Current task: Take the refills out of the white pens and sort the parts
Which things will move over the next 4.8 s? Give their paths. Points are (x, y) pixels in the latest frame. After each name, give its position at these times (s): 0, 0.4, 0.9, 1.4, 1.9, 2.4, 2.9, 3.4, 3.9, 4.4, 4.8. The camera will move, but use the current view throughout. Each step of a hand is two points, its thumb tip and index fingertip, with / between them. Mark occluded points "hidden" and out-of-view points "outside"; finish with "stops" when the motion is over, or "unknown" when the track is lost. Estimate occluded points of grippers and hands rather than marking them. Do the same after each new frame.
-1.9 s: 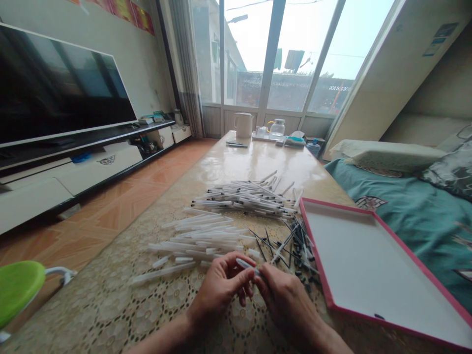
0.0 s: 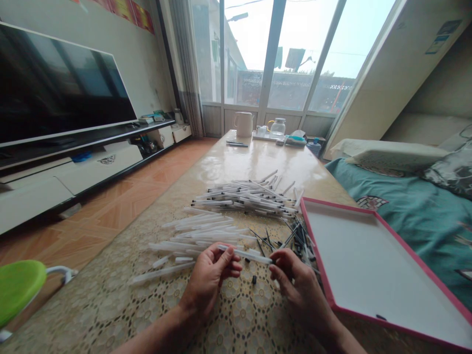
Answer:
white pen barrel: hidden hidden hidden hidden hidden hidden hidden hidden (293, 253) (256, 276) (256, 282)
thin black pen refill: hidden hidden hidden hidden (269, 258) (304, 231) hidden hidden hidden hidden hidden
left hand: (237, 250)/(235, 253) (237, 248)/(234, 252) (237, 248)/(235, 252) (236, 249)/(233, 251) (230, 245)/(227, 247) (220, 239)/(211, 228) (216, 239)/(209, 228) (209, 235)/(203, 226) (233, 248)/(234, 248) (249, 265)/(248, 267) (253, 271)/(253, 279)
right hand: (274, 265)/(273, 269) (273, 266)/(271, 266) (276, 264)/(273, 278) (273, 264)/(269, 268) (279, 261)/(280, 267) (317, 239)/(319, 238) (254, 233)/(251, 226) (229, 202)/(226, 201) (295, 233)/(290, 224) (260, 275)/(261, 298) (257, 284)/(261, 315)

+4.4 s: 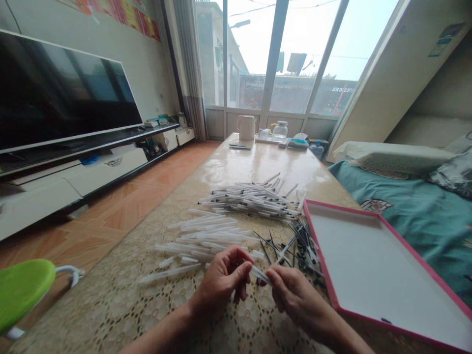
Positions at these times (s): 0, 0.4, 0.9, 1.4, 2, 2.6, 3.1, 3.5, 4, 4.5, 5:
white pen barrel: (261, 275) (261, 281) (261, 274) (278, 257) (255, 269) (251, 256) stops
left hand: (254, 264)/(253, 267) (258, 271)/(258, 278) (256, 260)/(253, 270) (226, 233)/(223, 224) (263, 272)/(265, 269) (242, 250)/(241, 253) stops
right hand: (265, 274)/(266, 298) (262, 284)/(267, 314) (268, 281)/(270, 291) (283, 265)/(280, 268) (265, 278)/(263, 284) (279, 266)/(280, 283) (280, 266)/(280, 280) (279, 268)/(277, 274) (279, 268)/(276, 275) (280, 267)/(277, 277) (277, 268)/(275, 271)

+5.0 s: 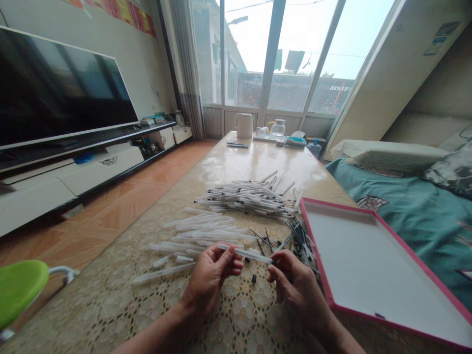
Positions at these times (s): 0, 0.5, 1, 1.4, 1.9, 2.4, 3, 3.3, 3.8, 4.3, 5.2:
white pen barrel: (246, 254) (241, 248) (223, 239) hidden hidden hidden hidden hidden hidden hidden hidden
white pen barrel: hidden hidden hidden hidden hidden (257, 203) (273, 217) (278, 272) (252, 272) (253, 279) (253, 275)
thin black pen refill: hidden (269, 258) (275, 246) hidden hidden hidden hidden hidden hidden hidden hidden
left hand: (238, 249)/(237, 252) (232, 244)/(231, 248) (219, 236)/(218, 234) (208, 233)/(190, 219) (209, 233)/(200, 222) (211, 233)/(204, 224) (218, 237)/(216, 232) (228, 242)/(227, 239) (248, 265)/(247, 267) (250, 266)/(247, 276) (243, 255)/(240, 266)
right hand: (272, 266)/(271, 269) (275, 261)/(279, 264) (297, 249)/(299, 256) (315, 241)/(320, 236) (272, 233)/(268, 230) (264, 216)/(264, 213) (292, 217)/(292, 215) (278, 261)/(277, 246) (253, 275)/(254, 282) (257, 284)/(263, 305) (263, 278)/(270, 293)

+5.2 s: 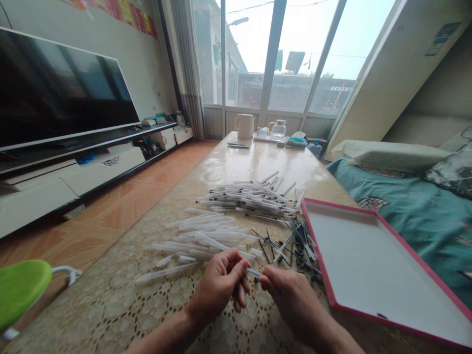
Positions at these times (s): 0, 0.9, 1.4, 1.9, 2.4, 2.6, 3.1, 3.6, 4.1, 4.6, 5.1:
white pen barrel: (256, 274) (264, 260) (255, 267) (243, 257) stops
left hand: (246, 255)/(242, 265) (226, 233)/(216, 219) (261, 273)/(262, 275) (245, 254)/(248, 254) stops
right hand: (266, 277)/(273, 293) (271, 271)/(268, 276) (264, 277)/(266, 287) (272, 267)/(270, 282) (272, 267)/(271, 283) (270, 269)/(268, 273) (270, 270)/(269, 272) (272, 267)/(271, 283) (270, 268)/(267, 271) (271, 266)/(268, 281) (267, 268)/(271, 269)

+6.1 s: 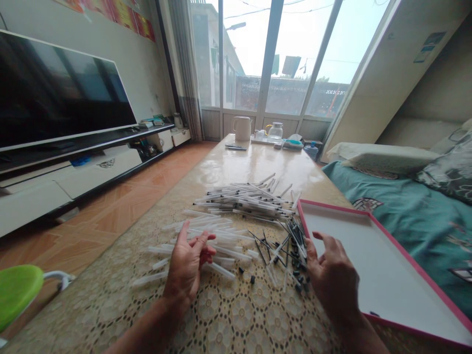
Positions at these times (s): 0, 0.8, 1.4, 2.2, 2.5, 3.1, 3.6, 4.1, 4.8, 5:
white pen barrel: hidden hidden (265, 223) (252, 266) (248, 278) (248, 273) (251, 276) (267, 253) (259, 254) (248, 265)
left hand: (210, 233)/(191, 220) (213, 236)/(203, 223) (240, 256)/(240, 250) (246, 267)/(246, 271) (246, 267)/(246, 276) (246, 260)/(244, 272) (243, 259)/(241, 271) (217, 230)/(215, 232) (221, 238)/(217, 229) (255, 273)/(257, 265)
right hand: (309, 243)/(311, 237) (273, 221)/(265, 220) (266, 226)/(265, 230) (262, 274)/(259, 276) (249, 280)/(248, 302) (255, 282)/(255, 291) (256, 282)/(262, 299) (274, 264)/(275, 270) (266, 268)/(263, 277) (258, 277)/(258, 287)

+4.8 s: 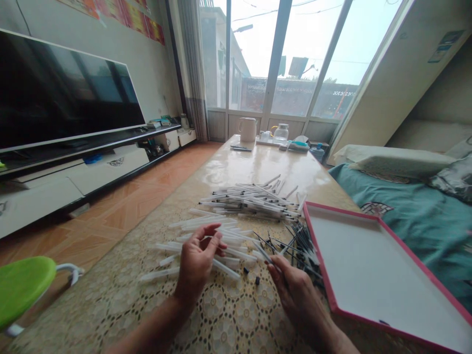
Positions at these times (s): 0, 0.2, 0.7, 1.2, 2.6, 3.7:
white pen barrel: (265, 255) (254, 264) (247, 255) stops
left hand: (227, 237)/(223, 228) (261, 273)/(263, 265) (241, 250)/(244, 251) stops
right hand: (272, 269)/(268, 278) (264, 278)/(263, 288) (276, 266)/(274, 283) (278, 266)/(276, 282) (276, 265)/(274, 281) (271, 267)/(274, 269)

